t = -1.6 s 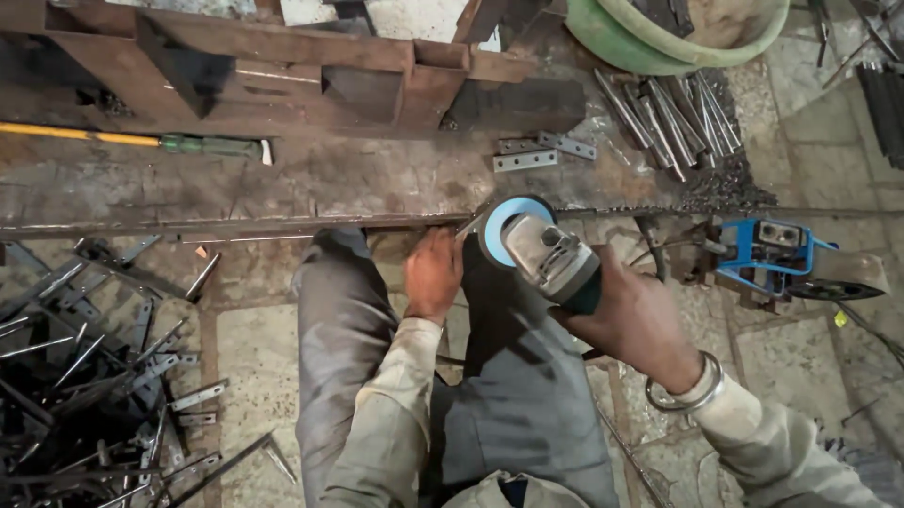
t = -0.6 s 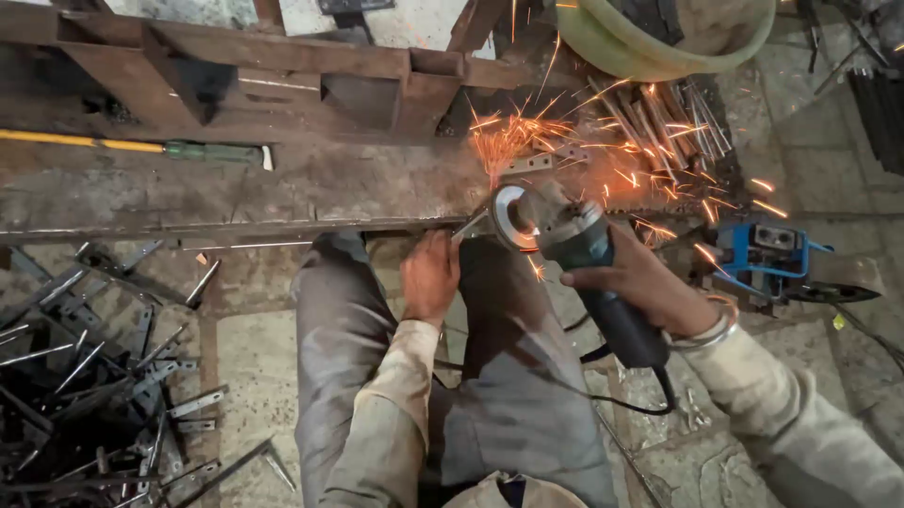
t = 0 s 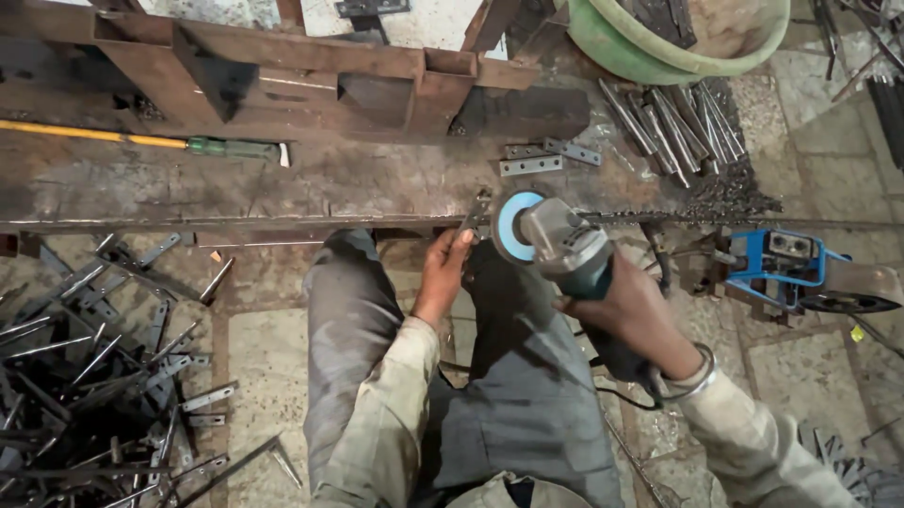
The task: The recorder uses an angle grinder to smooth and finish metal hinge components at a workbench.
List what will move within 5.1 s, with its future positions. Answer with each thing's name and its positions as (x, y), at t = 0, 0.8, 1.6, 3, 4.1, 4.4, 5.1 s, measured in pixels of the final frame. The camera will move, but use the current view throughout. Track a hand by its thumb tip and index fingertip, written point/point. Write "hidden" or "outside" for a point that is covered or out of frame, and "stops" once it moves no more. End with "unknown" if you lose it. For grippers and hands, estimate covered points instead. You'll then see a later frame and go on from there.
teal angle grinder with blue disc: (576, 261) (579, 262) (569, 249) (554, 252) (558, 261) (591, 270) (589, 274)
flat metal hinge piece with holes: (475, 222) (473, 223) (467, 225) (467, 234) (468, 224) (464, 217) (453, 199)
left hand: (466, 234)/(474, 245) (467, 239)/(463, 249) (461, 237)/(458, 237) (468, 242)/(457, 248) (463, 238)/(453, 241) (459, 232)/(454, 236) (434, 228)/(440, 227)
right hand: (558, 303)/(590, 242) (562, 305)/(604, 252) (550, 283)/(579, 225) (545, 300)/(590, 247) (546, 306)/(573, 252) (570, 299)/(583, 256) (620, 291)/(556, 268)

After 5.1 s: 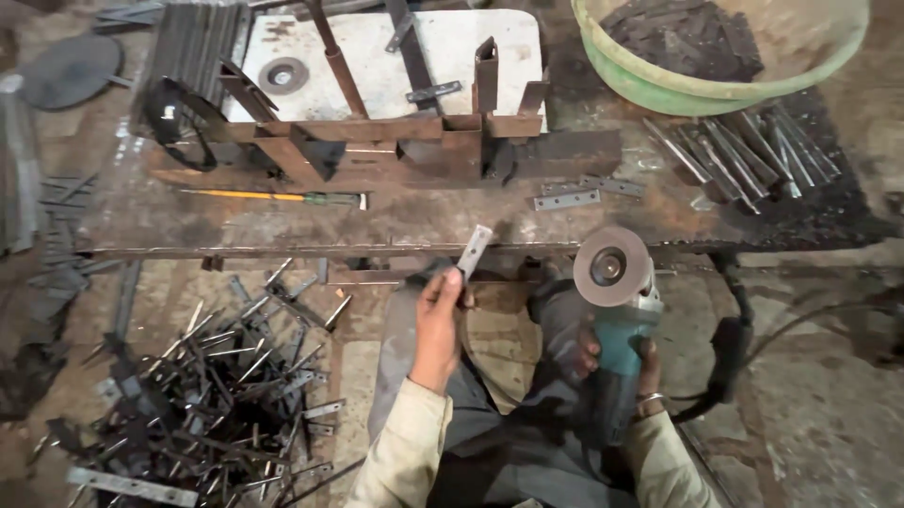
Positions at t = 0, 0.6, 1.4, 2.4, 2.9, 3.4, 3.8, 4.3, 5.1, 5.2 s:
teal angle grinder with blue disc: (623, 325) (629, 333) (622, 334) (628, 335) (619, 301) (600, 296) (609, 301) (578, 277) (603, 286) (600, 288)
flat metal hinge piece with holes: (472, 253) (425, 221) (449, 188) (487, 236) (498, 244) (513, 250) (509, 251) (509, 254) (508, 252) (494, 254)
left hand: (455, 275)/(464, 275) (423, 228)/(401, 221) (456, 211)/(450, 213) (473, 247)/(477, 253) (482, 254)/(489, 255) (498, 263)/(508, 265) (508, 268)/(520, 268) (499, 266)/(503, 269) (492, 267)/(499, 265) (481, 266)/(488, 261)
right hand: (655, 342)/(592, 319) (662, 348)/(597, 321) (656, 346)/(593, 319) (656, 348)/(596, 323) (600, 329)/(614, 298) (582, 327)/(597, 296) (595, 332)/(606, 305) (560, 314)/(601, 264) (582, 324)/(627, 263) (579, 326)/(624, 263)

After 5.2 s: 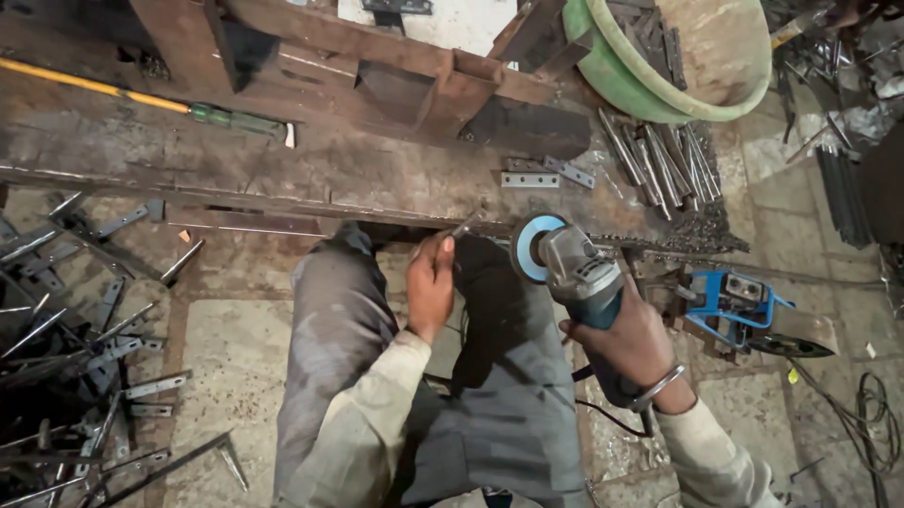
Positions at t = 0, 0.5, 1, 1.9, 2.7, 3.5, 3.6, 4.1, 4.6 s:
teal angle grinder with blue disc: (588, 288) (579, 287) (556, 268) (593, 291) (561, 274) (585, 270) (591, 271) (579, 269) (567, 265)
left hand: (450, 242)/(451, 234) (468, 248)/(460, 250) (464, 247)/(467, 253) (462, 243)/(458, 243) (461, 251)/(454, 239) stops
right hand: (564, 326)/(610, 265) (556, 329)/(602, 278) (543, 312)/(578, 258) (575, 331)/(601, 265) (552, 323)/(586, 267) (571, 296)/(575, 259) (578, 302)/(585, 261) (566, 307)/(578, 261) (558, 315)/(594, 251)

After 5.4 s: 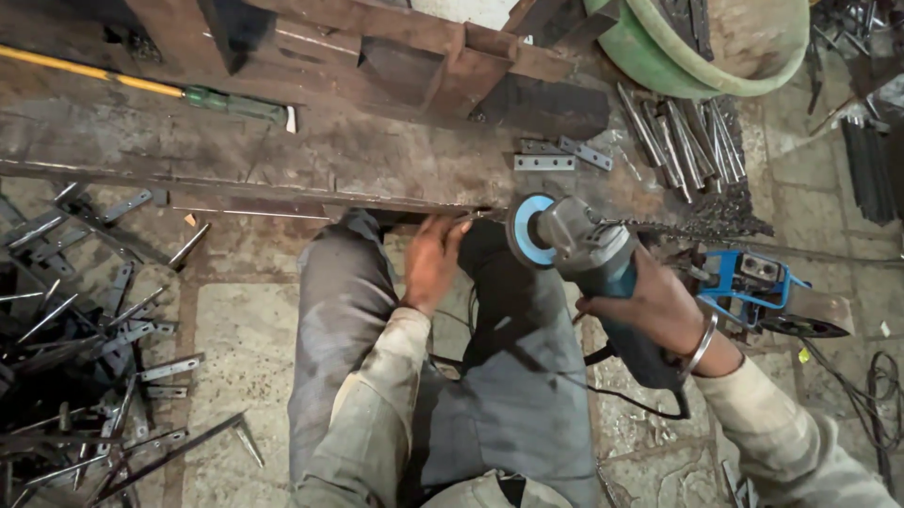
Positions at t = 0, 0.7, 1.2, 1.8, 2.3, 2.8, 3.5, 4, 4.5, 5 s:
teal angle grinder with blue disc: (602, 267) (581, 256) (609, 256) (560, 253) (555, 263) (559, 255) (587, 272) (574, 273) (588, 285) (587, 284)
flat metal hinge piece with holes: (468, 217) (465, 223) (467, 213) (459, 219) (460, 221) (466, 218) (475, 213) (442, 201) (419, 196) (469, 228)
left hand: (464, 224)/(457, 219) (467, 229)/(463, 219) (456, 226)/(468, 234) (444, 221)/(458, 225) (445, 224)/(460, 215) (450, 226)/(460, 232) (461, 230)/(469, 229) (428, 223)/(433, 218) (410, 214)/(416, 213) (452, 243)/(458, 239)
right hand: (585, 305)/(603, 244) (567, 299)/(578, 226) (592, 302)/(616, 234) (547, 298)/(545, 240) (552, 315)/(564, 242) (551, 308)/(577, 231) (567, 318)/(598, 254) (559, 314)/(575, 254) (570, 326)/(575, 267) (567, 328)/(597, 268)

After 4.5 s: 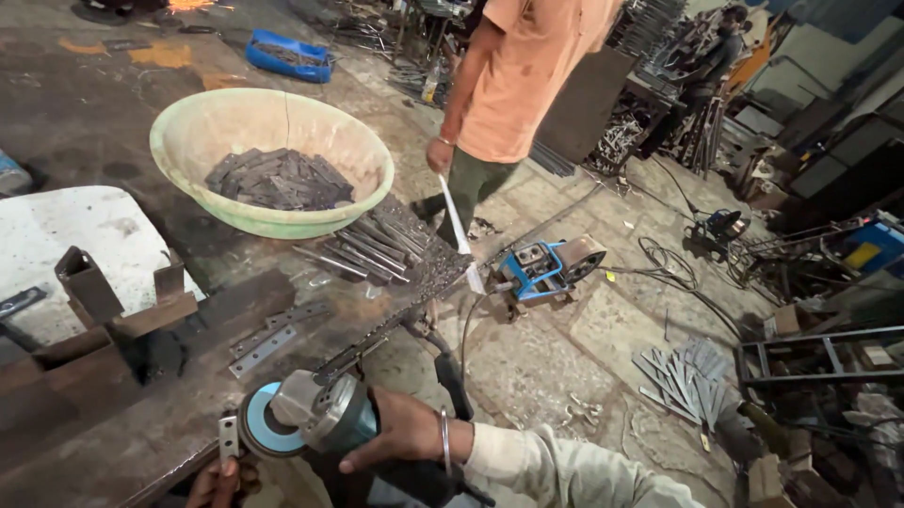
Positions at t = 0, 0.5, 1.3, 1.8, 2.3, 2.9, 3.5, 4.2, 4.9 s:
teal angle grinder with blue disc: (343, 419) (357, 407) (348, 409) (349, 409) (346, 407) (380, 413) (348, 413) (346, 400) (327, 391)
flat metal hinge piece with holes: (229, 439) (267, 439) (268, 442) (264, 437) (265, 438) (206, 462) (232, 445) (222, 457) (243, 451)
left hand: (232, 462)/(242, 453) (260, 468)/(268, 454) (263, 463)/(271, 449) (256, 459)/(264, 447) (260, 457)/(269, 448) (201, 501)/(194, 487) (237, 472)/(256, 470) (223, 486)/(243, 474) (230, 480)/(243, 472)
right hand: (347, 470)/(331, 410) (371, 455)/(357, 386) (360, 455)/(348, 390) (364, 453)/(343, 396) (360, 453)/(342, 391) (380, 453)/(366, 410) (351, 464)/(344, 400) (353, 448)/(359, 376) (339, 437)/(340, 364)

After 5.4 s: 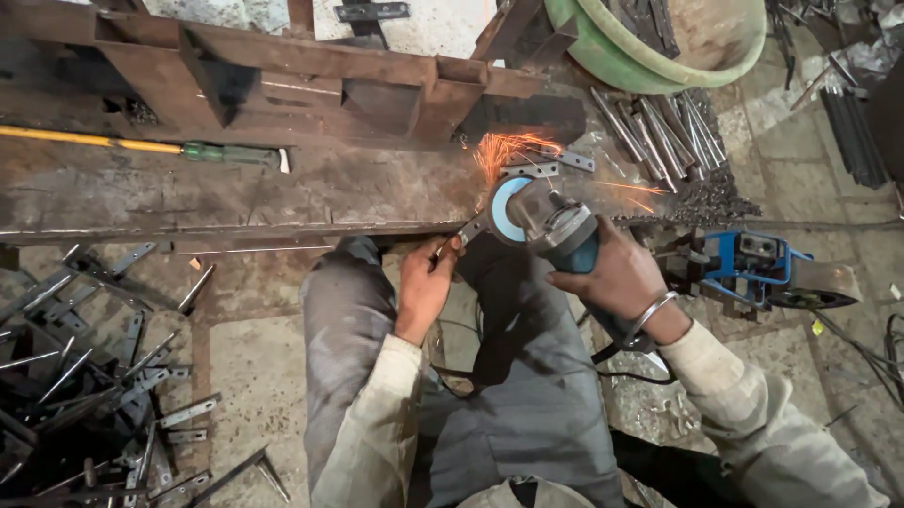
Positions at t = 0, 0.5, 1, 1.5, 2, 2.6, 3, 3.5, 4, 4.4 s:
teal angle grinder with blue disc: (566, 237) (573, 231) (587, 271) (581, 262) (551, 246) (556, 247) (542, 243) (552, 238) (598, 297) (606, 312)
flat metal hinge piece with holes: (470, 230) (470, 224) (465, 212) (454, 207) (458, 233) (454, 221) (450, 226) (439, 209) (445, 190) (437, 170)
left hand: (456, 244)/(461, 245) (453, 240)/(457, 244) (446, 230)/(451, 247) (438, 233)/(434, 228) (442, 237)/(441, 235) (427, 232)/(435, 236) (433, 236)/(436, 236) (428, 232)/(431, 242) (434, 220)/(431, 223) (425, 185)/(406, 188)
right hand: (550, 280)/(590, 221) (559, 275)/(607, 218) (573, 313)/(610, 259) (563, 308)/(602, 253) (536, 288)/(585, 231) (538, 290)/(576, 241) (529, 287)/(566, 221) (540, 285)/(578, 226) (589, 316)/(591, 273) (612, 325)/(592, 304)

